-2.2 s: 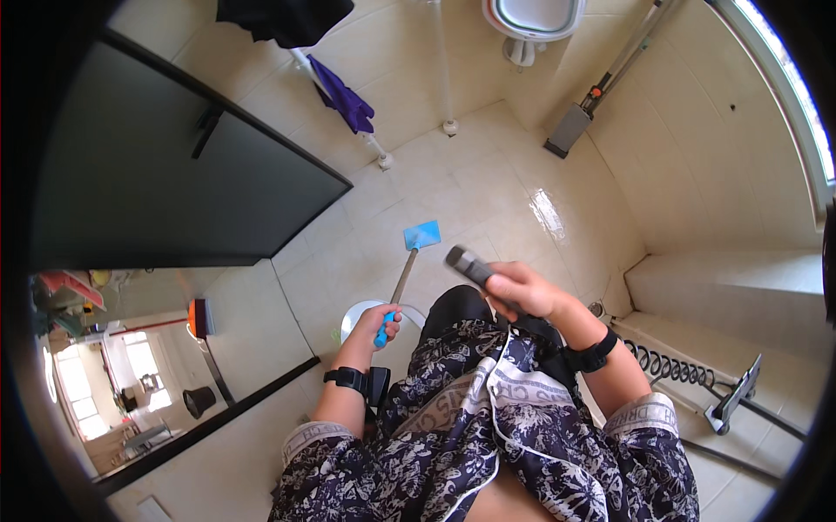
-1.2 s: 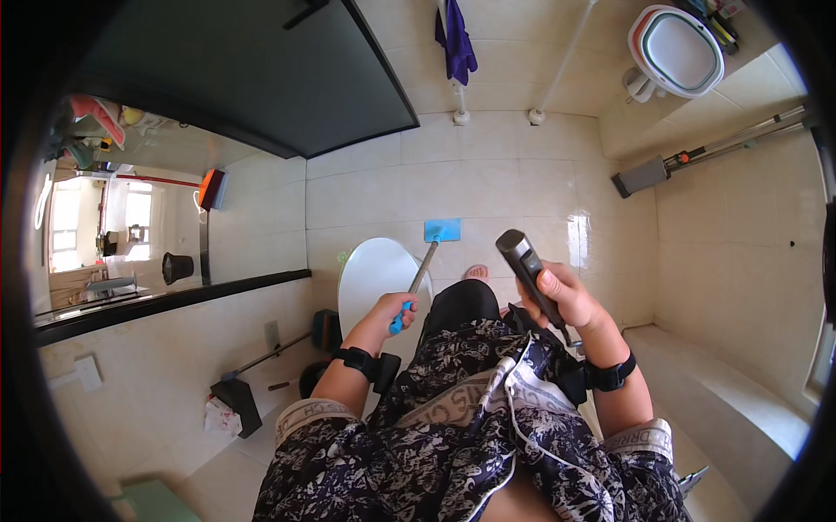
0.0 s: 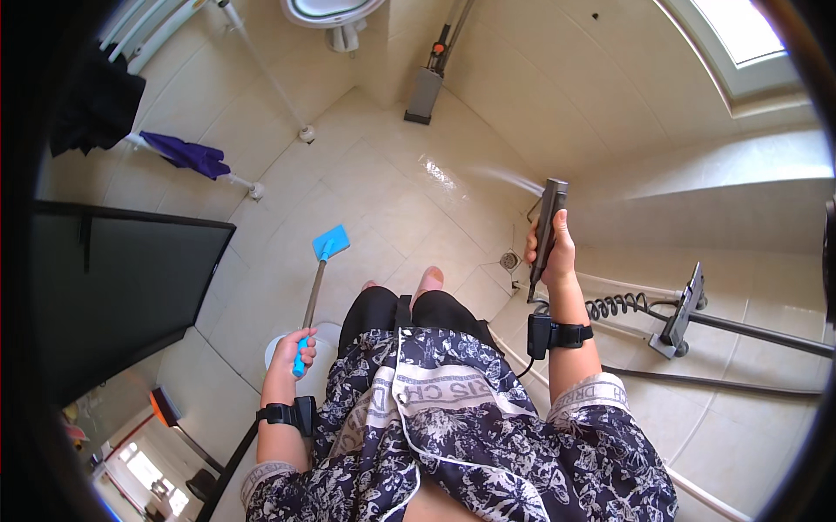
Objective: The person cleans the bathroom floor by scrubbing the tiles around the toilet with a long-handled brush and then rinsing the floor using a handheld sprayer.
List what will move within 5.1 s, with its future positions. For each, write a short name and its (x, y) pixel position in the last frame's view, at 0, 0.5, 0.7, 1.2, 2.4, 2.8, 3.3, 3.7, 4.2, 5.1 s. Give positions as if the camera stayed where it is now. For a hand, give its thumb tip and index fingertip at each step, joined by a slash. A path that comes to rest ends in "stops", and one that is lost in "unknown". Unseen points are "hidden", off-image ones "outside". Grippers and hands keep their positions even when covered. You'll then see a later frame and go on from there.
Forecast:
long-handled blue scrub brush: (315, 292) (329, 288) (331, 285) (336, 278) (393, 287) (417, 286) (431, 289) (425, 291) (416, 297) (404, 305)
gray handheld sprayer with coiled hose: (546, 228) (575, 267) (571, 256) (569, 236) (668, 262) (667, 255) (674, 263) (688, 265) (692, 254) (607, 269)
left hand: (307, 329)/(313, 331) (316, 325)/(322, 329) (318, 321)/(324, 325) (322, 317)/(328, 318) (376, 333)/(378, 335) (392, 332)/(397, 335) (403, 334)/(406, 338) (399, 336)/(404, 339) (394, 338)/(398, 342) (389, 342)/(393, 346)
right hand: (564, 210)/(539, 227) (588, 248)/(568, 264) (584, 240)/(563, 254) (584, 225)/(558, 236) (683, 264)/(660, 255) (682, 253)/(657, 247) (689, 267)/(663, 255) (703, 276)/(677, 258) (709, 260)/(678, 250) (628, 262)/(597, 264)

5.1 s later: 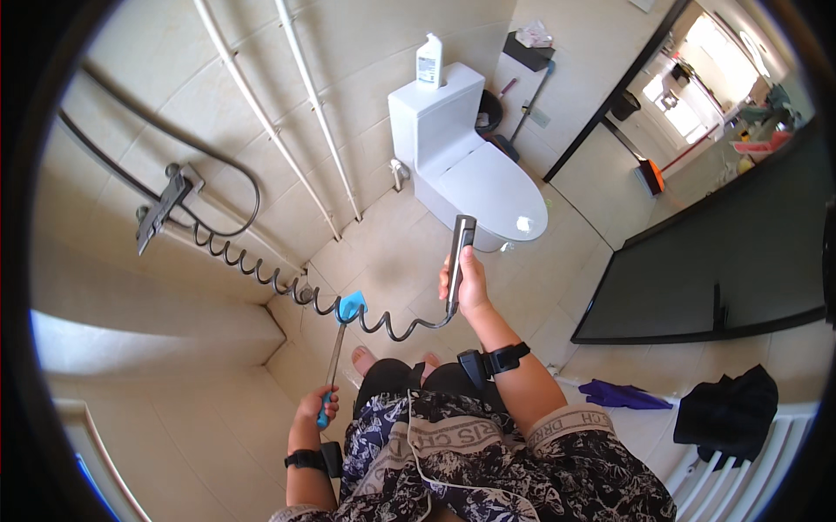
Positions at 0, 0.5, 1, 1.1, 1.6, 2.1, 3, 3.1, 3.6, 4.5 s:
long-handled blue scrub brush: (336, 354) (340, 364) (335, 365) (335, 362) (336, 358) (343, 343) (337, 360) (340, 360) (343, 363) (314, 353)
gray handheld sprayer with coiled hose: (458, 262) (460, 277) (500, 281) (510, 275) (543, 277) (548, 253) (503, 288) (488, 291) (460, 273) (464, 276)
left hand: (330, 385)/(336, 389) (337, 392)/(342, 396) (334, 393)/(338, 396) (332, 391)/(337, 394) (331, 385)/(336, 389) (333, 377)/(339, 380) (334, 389)/(339, 392) (335, 388)/(340, 391) (339, 390)/(345, 393) (317, 377)/(318, 382)
right hand: (472, 245)/(451, 263) (473, 262)/(452, 278) (519, 268)/(491, 281) (532, 265)/(502, 275) (566, 271)/(536, 275) (569, 248)/(537, 250) (524, 275)/(496, 285) (509, 277)/(482, 289) (470, 256)/(454, 272) (479, 257)/(459, 275)

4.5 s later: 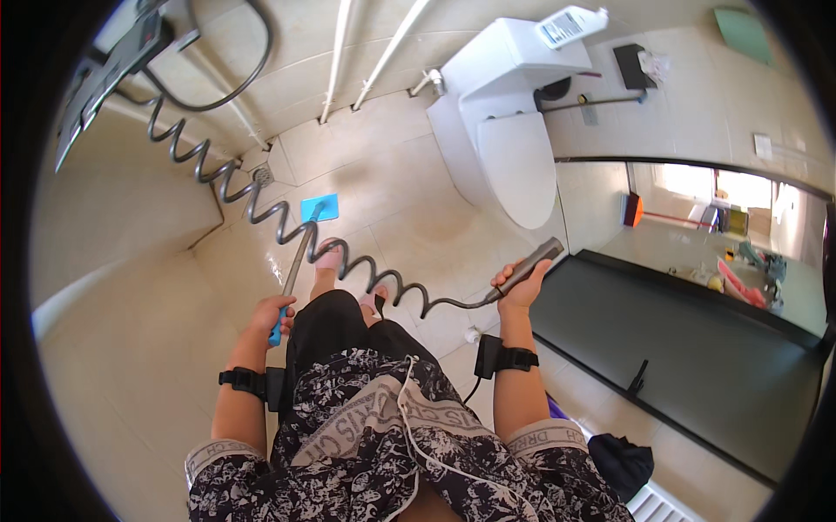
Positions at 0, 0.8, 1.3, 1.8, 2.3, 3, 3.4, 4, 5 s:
long-handled blue scrub brush: (297, 264) (410, 255) (566, 308) (588, 279) (588, 248) (603, 210) (621, 217) (626, 200) (615, 225)
gray handheld sprayer with coiled hose: (526, 268) (591, 259) (672, 291) (686, 252) (696, 217) (665, 152) (653, 165) (651, 154) (640, 187)
left hand: (292, 298)/(291, 304) (390, 294)/(384, 300) (553, 353)/(546, 357) (582, 341)/(573, 345) (587, 329)/(573, 322) (636, 273)/(625, 268) (661, 274)/(659, 275) (675, 248)/(673, 248) (654, 283)/(646, 284)
right hand: (552, 261)/(519, 263) (612, 259)/(590, 254) (682, 295)/(674, 287) (695, 253)/(685, 249) (703, 217)/(696, 213) (670, 149)/(663, 148) (655, 162)/(651, 163) (653, 152)/(650, 152) (642, 183)/(637, 184)

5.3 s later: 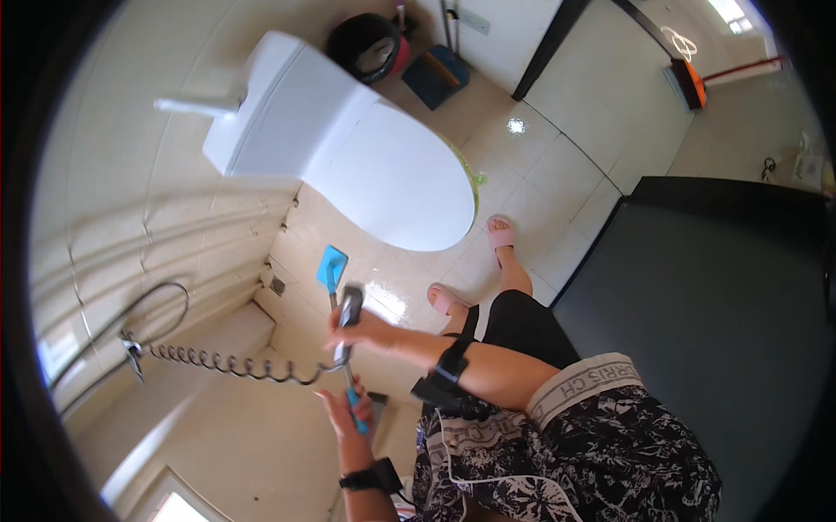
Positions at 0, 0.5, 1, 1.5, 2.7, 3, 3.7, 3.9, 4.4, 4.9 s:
long-handled blue scrub brush: (342, 337) (293, 342) (330, 322) (324, 346) (301, 327) (290, 361) (295, 380) (295, 384) (298, 377) (304, 369)
gray handheld sprayer with coiled hose: (347, 325) (334, 389) (373, 376) (382, 387) (317, 355) (291, 339) (259, 340) (259, 350) (324, 352) (349, 347)
white toilet lid: (396, 176) (396, 176) (410, 184) (354, 189) (280, 163) stops
left hand: (320, 385)/(353, 378) (301, 382)/(310, 373) (337, 366)/(346, 358) (343, 387)/(351, 378) (308, 359)/(314, 354) (286, 366)/(309, 375) (295, 390)/(301, 394) (295, 395)/(301, 398) (301, 396)/(308, 396) (305, 388)/(311, 388)
right hand: (333, 341)/(331, 330) (419, 298)/(418, 275) (472, 236)/(476, 238) (380, 191)/(386, 193) (318, 395)/(288, 352) (311, 328)/(283, 331) (256, 332)/(254, 329) (256, 345)/(251, 342) (324, 341)/(318, 346) (358, 334)/(345, 342)

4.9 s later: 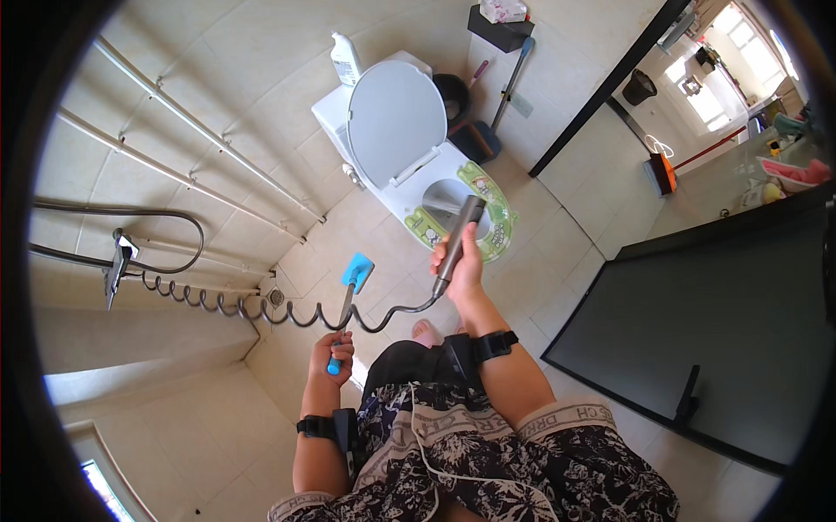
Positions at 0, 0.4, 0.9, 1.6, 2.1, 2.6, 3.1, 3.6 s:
long-handled blue scrub brush: (346, 307) (346, 312) (345, 313) (381, 287) (370, 305) (355, 315) (370, 291) (372, 270)
gray handheld sprayer with coiled hose: (457, 243) (471, 246) (455, 239) (474, 256) (471, 229) (470, 225) (431, 260) (413, 283)
left hand: (338, 331)/(346, 333) (339, 333)/(347, 334) (336, 334)/(345, 337) (366, 309)/(379, 316) (359, 329)/(368, 334) (349, 338)/(355, 342) (352, 314)/(370, 328) (349, 302)/(369, 310)
right hand: (479, 222)/(451, 241) (487, 229)/(458, 244) (473, 218)/(447, 238) (493, 243)/(464, 255) (491, 211)/(463, 226) (491, 209)/(461, 222) (448, 239)/(423, 258) (422, 269)/(409, 273)

